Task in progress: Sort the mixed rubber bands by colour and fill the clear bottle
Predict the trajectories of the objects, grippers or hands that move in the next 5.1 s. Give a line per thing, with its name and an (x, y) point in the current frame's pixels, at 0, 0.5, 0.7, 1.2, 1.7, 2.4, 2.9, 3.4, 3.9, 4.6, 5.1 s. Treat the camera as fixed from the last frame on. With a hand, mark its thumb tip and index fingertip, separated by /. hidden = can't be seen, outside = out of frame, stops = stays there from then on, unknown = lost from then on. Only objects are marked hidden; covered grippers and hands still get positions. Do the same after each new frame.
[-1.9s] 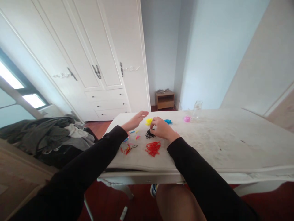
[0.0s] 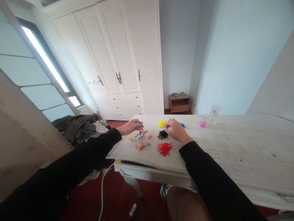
bunch of mixed rubber bands (blue, black, yellow): (139, 128) (138, 126) (140, 125) (159, 123) (159, 125) (159, 127) (159, 126) (158, 125) (160, 127) stops
left hand: (143, 126)/(139, 126) (138, 126)/(142, 123) (142, 122)/(143, 122) (166, 119)/(163, 123) (165, 121)/(165, 125) (165, 123)/(163, 125) (164, 122)/(162, 124) (162, 121)/(161, 124) (166, 123)/(162, 127) (163, 121)/(164, 125) (163, 118)/(165, 126)
right hand: (167, 128)/(167, 130) (167, 129)/(167, 131) (167, 129)/(167, 131) (164, 122)/(164, 121) (163, 123)/(162, 124) (163, 123)/(163, 125) (165, 120)/(166, 122) (164, 129)/(165, 130) (163, 124)/(164, 127) (183, 122)/(184, 123) (162, 126)/(163, 125)

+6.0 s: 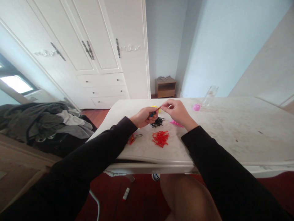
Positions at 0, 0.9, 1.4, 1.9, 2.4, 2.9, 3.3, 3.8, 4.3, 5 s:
red rubber band: (159, 109) (161, 111) (160, 108) (159, 131) hidden hidden hidden hidden hidden hidden
left hand: (158, 110)/(156, 114) (159, 107)/(155, 111) (158, 107)/(155, 111) (155, 105)/(157, 110) (159, 104)/(158, 115) (159, 108)/(158, 115) (158, 110)/(159, 115) (159, 110)/(159, 114) (159, 110)/(159, 114) (156, 114)/(157, 119)
right hand: (162, 107)/(161, 109) (163, 111)/(163, 112) (160, 108)/(161, 108) (160, 130)/(159, 131) (157, 112)/(157, 112) (160, 111)/(162, 112) (161, 109)/(164, 110) (162, 108)/(165, 110) (163, 107)/(165, 109) (172, 108)/(171, 109)

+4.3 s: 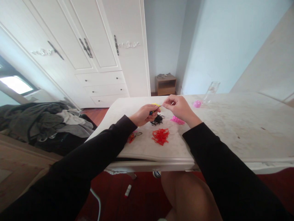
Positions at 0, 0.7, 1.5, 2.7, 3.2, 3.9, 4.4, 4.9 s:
bunch of mixed rubber bands (blue, black, yellow): (152, 113) (151, 112) (150, 112) (150, 112) (151, 114) (154, 116) (155, 118) (156, 120)
left hand: (158, 108)/(159, 112) (156, 112)/(157, 117) (156, 100)/(160, 112) (156, 107)/(159, 106) (156, 113)/(162, 106) (157, 115)/(165, 109) (159, 118)/(168, 114) (159, 120)/(167, 116)
right hand: (163, 104)/(164, 106) (172, 105)/(171, 107) (168, 107)/(168, 109) (179, 101)/(182, 103) (180, 102)/(179, 104) (159, 112)/(158, 112) (160, 114)/(159, 116) (160, 116)/(158, 117)

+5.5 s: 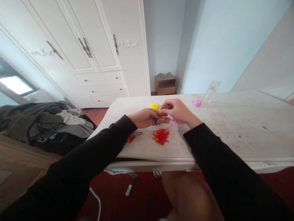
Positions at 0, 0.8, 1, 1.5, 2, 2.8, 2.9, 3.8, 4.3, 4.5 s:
bunch of mixed rubber bands (blue, black, yellow): (156, 118) (154, 117) (155, 117) (154, 117) (150, 117) hidden hidden (150, 114) (146, 111) (148, 113)
left hand: (159, 119)/(166, 116) (157, 117)/(165, 113) (157, 118)/(166, 114) (156, 118)/(166, 113) (158, 109)/(160, 109) (152, 102)/(152, 106) (151, 102)/(153, 104) (158, 101)/(160, 108) (145, 96)/(149, 97) (147, 97)/(151, 99)
right hand: (163, 111)/(162, 112) (162, 115)/(161, 116) (163, 117)/(162, 118) (165, 109)/(165, 110) (161, 110)/(161, 111) (165, 105)/(166, 106) (165, 105)/(166, 106) (160, 106)/(160, 109) (157, 114)/(157, 114) (153, 114)/(151, 115)

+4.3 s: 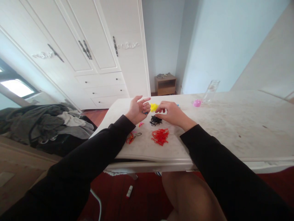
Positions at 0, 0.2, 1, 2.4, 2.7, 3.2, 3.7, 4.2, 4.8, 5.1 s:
bunch of mixed rubber bands (blue, black, yellow): (146, 112) (148, 114) (153, 112) (154, 111) (155, 113) hidden hidden hidden hidden hidden
yellow rubber band: hidden hidden hidden hidden (155, 115) (156, 125) (156, 125) (154, 126) (159, 105) hidden
left hand: (144, 97)/(148, 98) (146, 98)/(150, 100) (154, 106)/(156, 103) (154, 111)/(163, 103) (157, 113)/(165, 107) (157, 108)/(162, 107) (157, 106)/(155, 106) (154, 102)/(151, 103) (157, 103)/(155, 104) (160, 105)/(158, 104)
right hand: (156, 115)/(156, 115) (152, 115)/(150, 115) (158, 109)/(155, 112) (160, 108)/(159, 108) (157, 112)/(157, 114) (164, 103)/(165, 105) (179, 103)/(177, 105) (157, 127)/(154, 129) (160, 106)/(159, 106) (164, 106)/(164, 108)

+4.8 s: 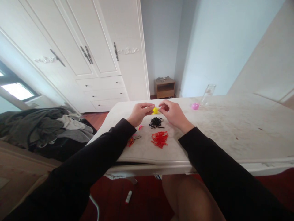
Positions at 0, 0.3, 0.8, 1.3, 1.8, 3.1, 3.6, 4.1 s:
left hand: (156, 106)/(154, 107) (159, 108)/(157, 107) (155, 110)/(155, 109) (164, 116)/(160, 116) (153, 108)/(149, 108) (123, 131)/(125, 123) (137, 137)/(135, 121) (137, 124)/(135, 127)
right hand: (159, 110)/(158, 109) (163, 109)/(163, 112) (177, 113)/(174, 114) (160, 115)/(162, 115) (162, 108)/(166, 103) (173, 106)/(172, 109) (172, 107)/(172, 110) (172, 109)/(171, 110)

